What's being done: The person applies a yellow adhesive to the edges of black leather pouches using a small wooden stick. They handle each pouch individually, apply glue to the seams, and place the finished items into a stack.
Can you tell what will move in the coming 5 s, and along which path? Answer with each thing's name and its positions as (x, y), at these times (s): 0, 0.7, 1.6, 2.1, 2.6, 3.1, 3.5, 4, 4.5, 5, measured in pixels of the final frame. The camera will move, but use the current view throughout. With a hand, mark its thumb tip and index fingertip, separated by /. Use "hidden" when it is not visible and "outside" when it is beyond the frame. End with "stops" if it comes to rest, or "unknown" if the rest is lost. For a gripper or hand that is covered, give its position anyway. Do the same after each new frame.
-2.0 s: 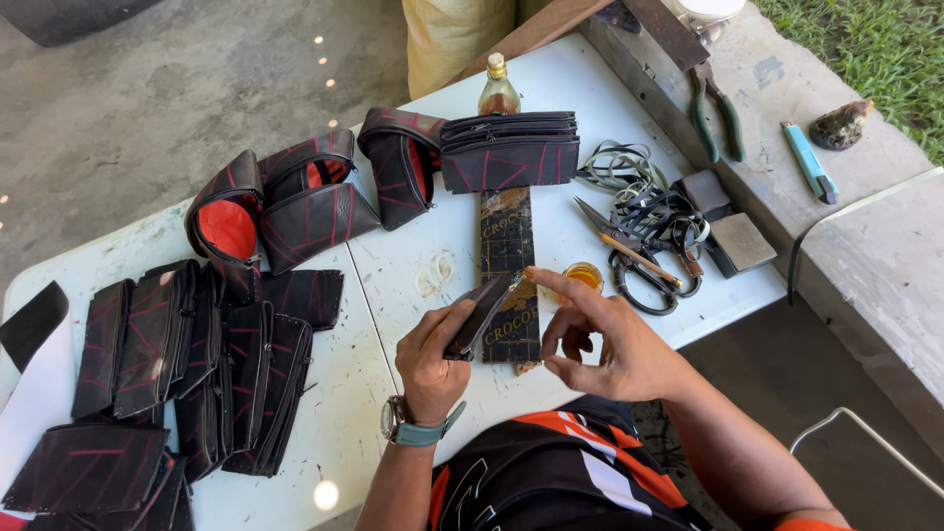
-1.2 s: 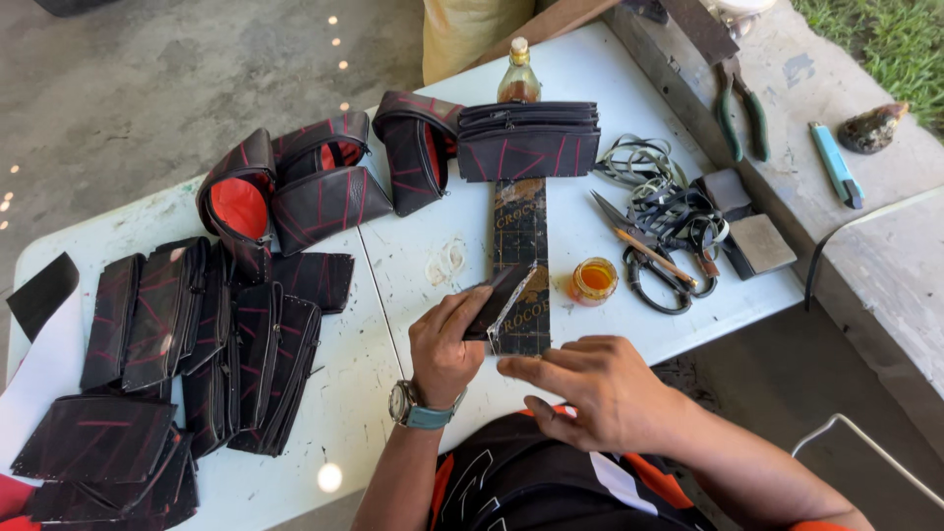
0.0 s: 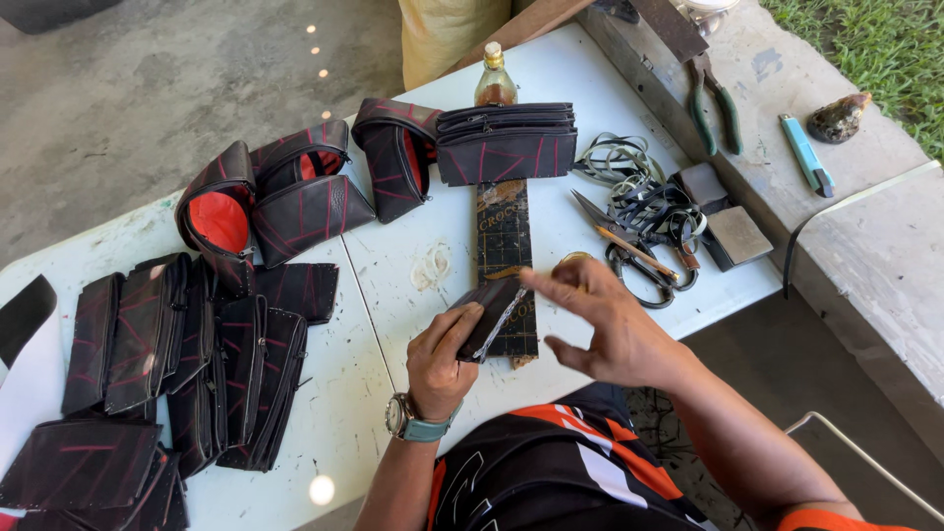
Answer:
flat black leather pouch with red lines: (488, 314) (491, 307) (488, 309) (481, 310) (443, 322) (409, 329) (456, 346) (496, 354) (490, 352) (493, 328)
left hand: (466, 336)/(474, 306) (471, 326)/(473, 295) (469, 322)/(472, 296) (453, 334)/(463, 293) (433, 327)/(428, 315) (404, 336)/(387, 290) (451, 336)/(462, 287) (493, 348)/(494, 286) (486, 338)/(495, 288) (490, 315)/(496, 272)
right hand: (550, 355)/(525, 276) (540, 371)/(493, 349) (534, 359)/(486, 327) (529, 391)/(480, 370) (595, 301)/(581, 258) (584, 309)/(574, 269) (605, 333)/(587, 285) (586, 338)/(554, 271) (575, 359)/(532, 298) (557, 371)/(515, 320)

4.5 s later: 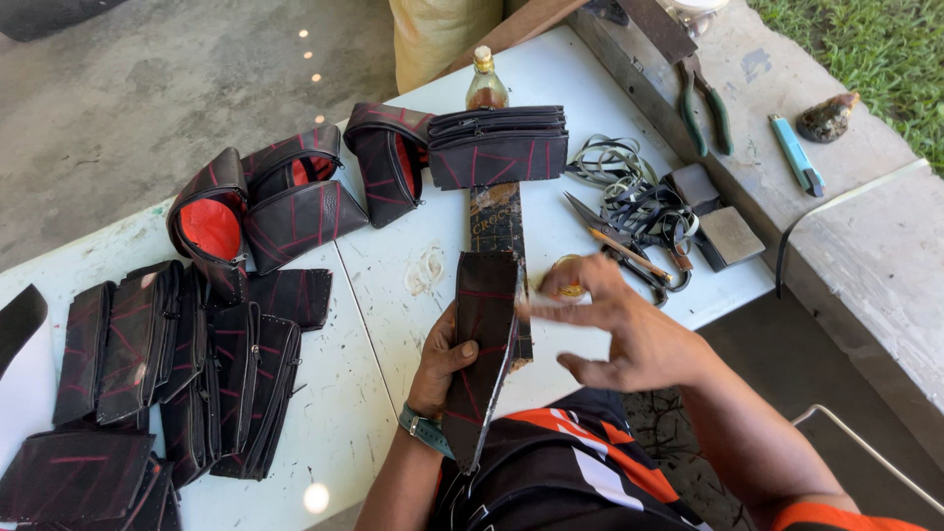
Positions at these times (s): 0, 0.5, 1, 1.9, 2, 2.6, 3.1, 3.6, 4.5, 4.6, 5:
flat black leather pouch with red lines: (482, 355) (485, 332) (479, 288) (468, 279) (469, 284) (477, 313) (482, 325) (471, 328) (461, 338) (468, 343) (469, 352)
left hand: (478, 342)/(487, 291) (482, 318)/(488, 276) (475, 281)/(480, 250) (466, 284)/(473, 245) (467, 285)/(470, 246) (471, 309)/(481, 265) (475, 323)/(484, 269) (446, 321)/(466, 286) (453, 320)/(462, 299) (460, 322)/(470, 302) (460, 324)/(471, 304)
right hand: (565, 362)/(521, 301) (548, 374)/(505, 324) (548, 388)/(508, 363) (545, 427)/(488, 371) (538, 435)/(478, 395) (544, 352)/(493, 317) (547, 351)/(502, 313) (560, 316)/(542, 257) (557, 337)/(528, 284) (543, 338)/(505, 290) (539, 359)/(487, 334)

